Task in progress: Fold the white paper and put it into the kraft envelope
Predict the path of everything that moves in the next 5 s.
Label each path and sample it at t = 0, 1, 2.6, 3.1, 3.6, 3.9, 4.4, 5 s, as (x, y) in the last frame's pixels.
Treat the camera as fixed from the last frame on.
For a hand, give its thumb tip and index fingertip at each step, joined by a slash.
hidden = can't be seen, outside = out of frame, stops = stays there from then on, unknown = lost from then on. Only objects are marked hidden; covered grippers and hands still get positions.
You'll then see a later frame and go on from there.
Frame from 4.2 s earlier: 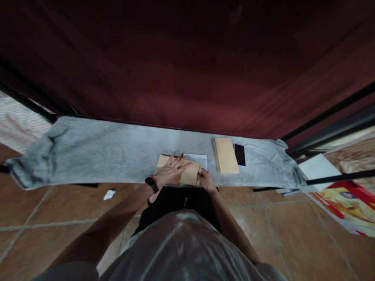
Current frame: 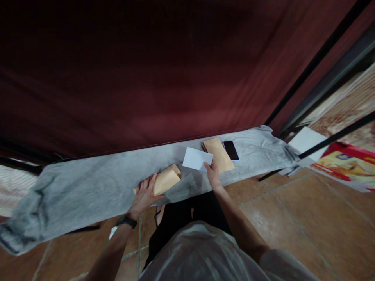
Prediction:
kraft envelope: (159, 182) (161, 183) (172, 181) (173, 181) (175, 180) (179, 167) (180, 162) (182, 163)
left hand: (161, 194)/(155, 173) (163, 193)/(158, 173) (177, 193)/(174, 170) (177, 193)/(177, 171) (178, 192)/(179, 170) (178, 180)/(168, 165) (187, 177)/(185, 177) (178, 177)/(176, 173)

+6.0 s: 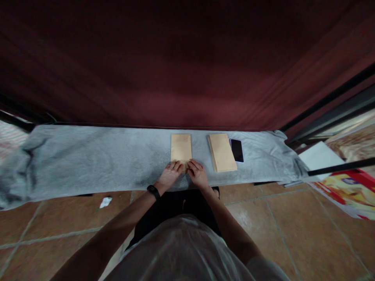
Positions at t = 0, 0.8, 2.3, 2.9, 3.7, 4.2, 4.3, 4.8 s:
left hand: (177, 172)/(184, 168) (188, 145)/(190, 138) (188, 174)/(191, 163) (186, 182)/(188, 170) stops
right hand: (189, 170)/(187, 163) (188, 170)/(186, 164) (192, 170)/(188, 166) (183, 162)/(179, 155) (179, 164)/(173, 159) (176, 149)/(176, 142) (177, 149)/(178, 141) (185, 161)/(183, 154)

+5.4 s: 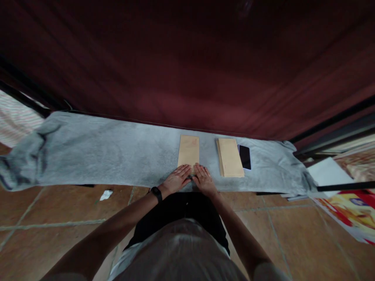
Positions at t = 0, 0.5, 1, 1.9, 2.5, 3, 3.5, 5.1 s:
left hand: (190, 180)/(192, 170) (184, 175)/(187, 172) (180, 174)/(186, 170) (180, 175)/(188, 170) (182, 174)/(185, 173) (182, 175)/(186, 172) (182, 174)/(186, 173) (191, 180)/(194, 170)
right hand: (194, 178)/(194, 167) (196, 176)/(194, 169) (195, 174)/(191, 171) (187, 152)/(185, 143) (183, 167)/(178, 161) (193, 153)/(189, 147) (190, 170)/(186, 163) (194, 180)/(191, 171)

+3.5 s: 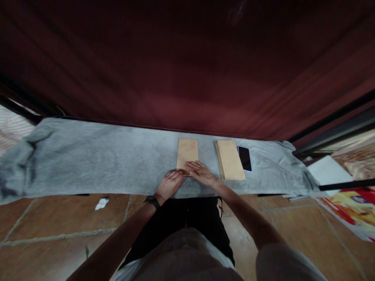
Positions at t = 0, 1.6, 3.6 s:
left hand: (182, 179)/(185, 177) (191, 185)/(193, 174) (185, 176)/(184, 163)
right hand: (189, 174)/(185, 167) (193, 184)/(191, 175) (195, 177)/(190, 180)

